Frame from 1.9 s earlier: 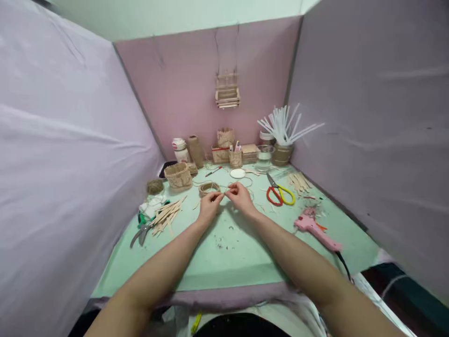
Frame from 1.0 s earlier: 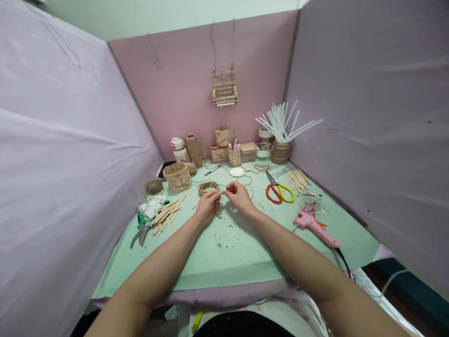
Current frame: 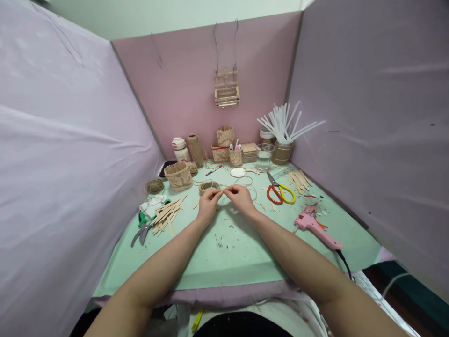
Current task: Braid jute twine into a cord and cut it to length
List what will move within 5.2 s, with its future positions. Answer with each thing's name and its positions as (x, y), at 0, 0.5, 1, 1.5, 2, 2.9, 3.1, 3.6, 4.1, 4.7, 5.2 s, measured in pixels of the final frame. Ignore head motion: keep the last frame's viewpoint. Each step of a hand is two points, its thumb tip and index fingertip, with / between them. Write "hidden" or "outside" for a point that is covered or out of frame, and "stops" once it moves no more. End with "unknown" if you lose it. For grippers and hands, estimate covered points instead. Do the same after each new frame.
left hand: (222, 192)/(222, 192) (224, 194)/(225, 194) (222, 192)/(221, 194) (224, 193)/(224, 193) (229, 198)/(229, 203) (225, 195)/(228, 198) (223, 192)/(227, 194) (225, 192)/(225, 195) (226, 194)/(227, 199) (221, 191)/(222, 194) (223, 193)/(225, 191)

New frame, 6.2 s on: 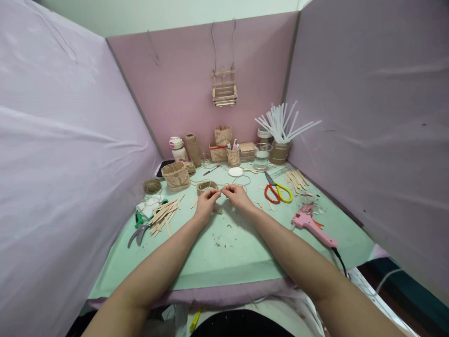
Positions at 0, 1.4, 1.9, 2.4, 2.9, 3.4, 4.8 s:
left hand: (221, 192)/(220, 193) (220, 192)/(221, 191) (220, 192)/(220, 193) (220, 192)/(218, 193) (222, 193)/(221, 193) (228, 199)/(227, 203) (220, 189)/(225, 193)

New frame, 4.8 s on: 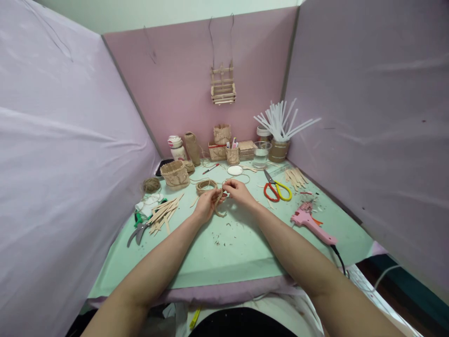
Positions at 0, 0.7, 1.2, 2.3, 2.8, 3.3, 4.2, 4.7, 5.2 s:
left hand: (219, 188)/(224, 191) (212, 185)/(211, 188) (202, 180)/(200, 183) (439, 270)/(430, 209) unknown
right hand: (224, 187)/(224, 188) (226, 181)/(227, 184) (232, 176)/(234, 178) (225, 183)/(227, 187) (226, 181)/(227, 185) (227, 179)/(224, 183) (225, 186)/(223, 187) (233, 182)/(229, 183) (223, 189)/(220, 189)

